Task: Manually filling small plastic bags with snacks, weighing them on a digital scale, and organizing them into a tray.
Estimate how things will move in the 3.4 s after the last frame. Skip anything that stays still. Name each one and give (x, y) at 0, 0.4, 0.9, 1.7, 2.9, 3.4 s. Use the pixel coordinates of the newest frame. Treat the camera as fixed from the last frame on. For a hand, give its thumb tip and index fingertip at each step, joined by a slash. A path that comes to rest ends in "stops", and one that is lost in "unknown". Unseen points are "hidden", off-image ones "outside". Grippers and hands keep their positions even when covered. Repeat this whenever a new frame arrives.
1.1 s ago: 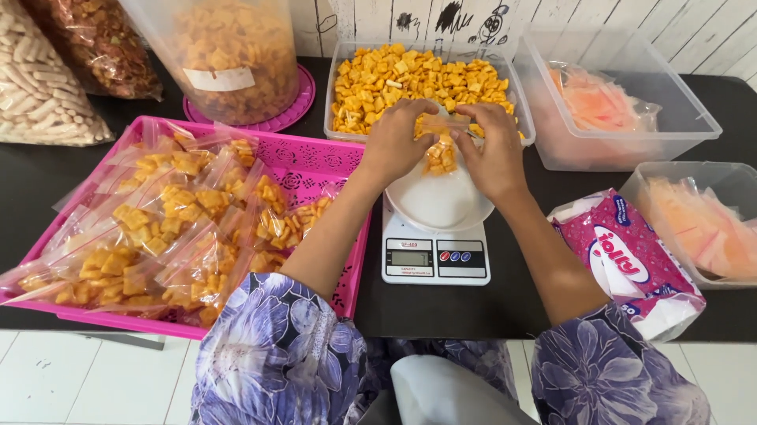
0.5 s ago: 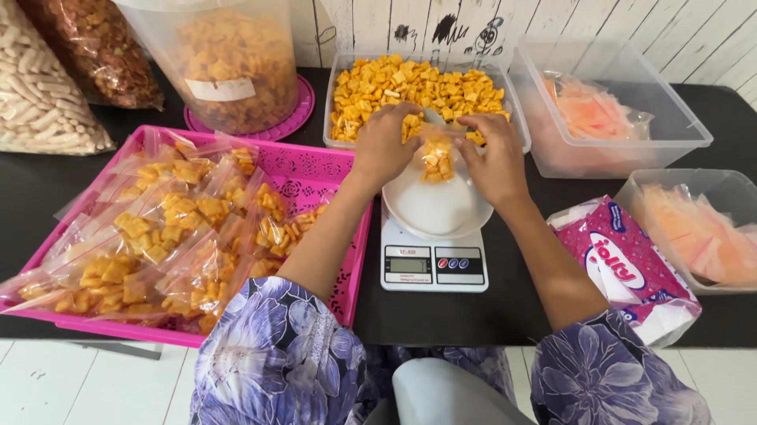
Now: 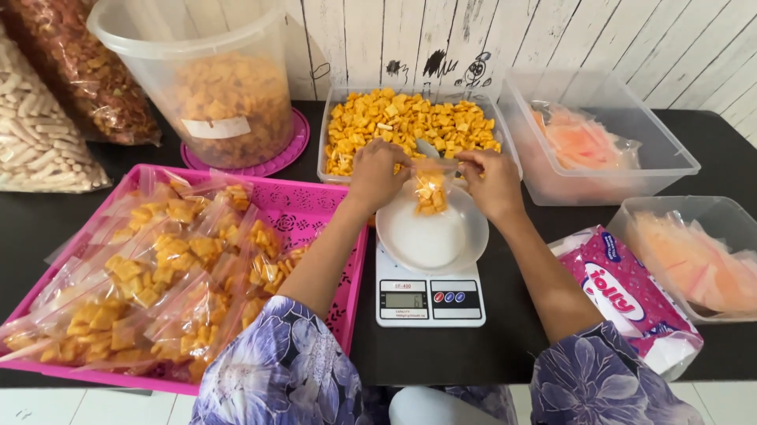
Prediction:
small clear zip bag of yellow snacks: (431, 188) (426, 170) (441, 161) (430, 172) (420, 113) (409, 120)
left hand: (409, 173)/(412, 167) (430, 157)/(429, 148) (457, 167)/(455, 145) (446, 155)/(447, 148) (442, 136)/(435, 98) (429, 134)/(425, 106)
right hand: (459, 167)/(457, 156) (456, 165)/(458, 155) (469, 141)/(471, 135) (446, 151)/(448, 145) (454, 111)/(451, 96) (467, 156)/(468, 162)

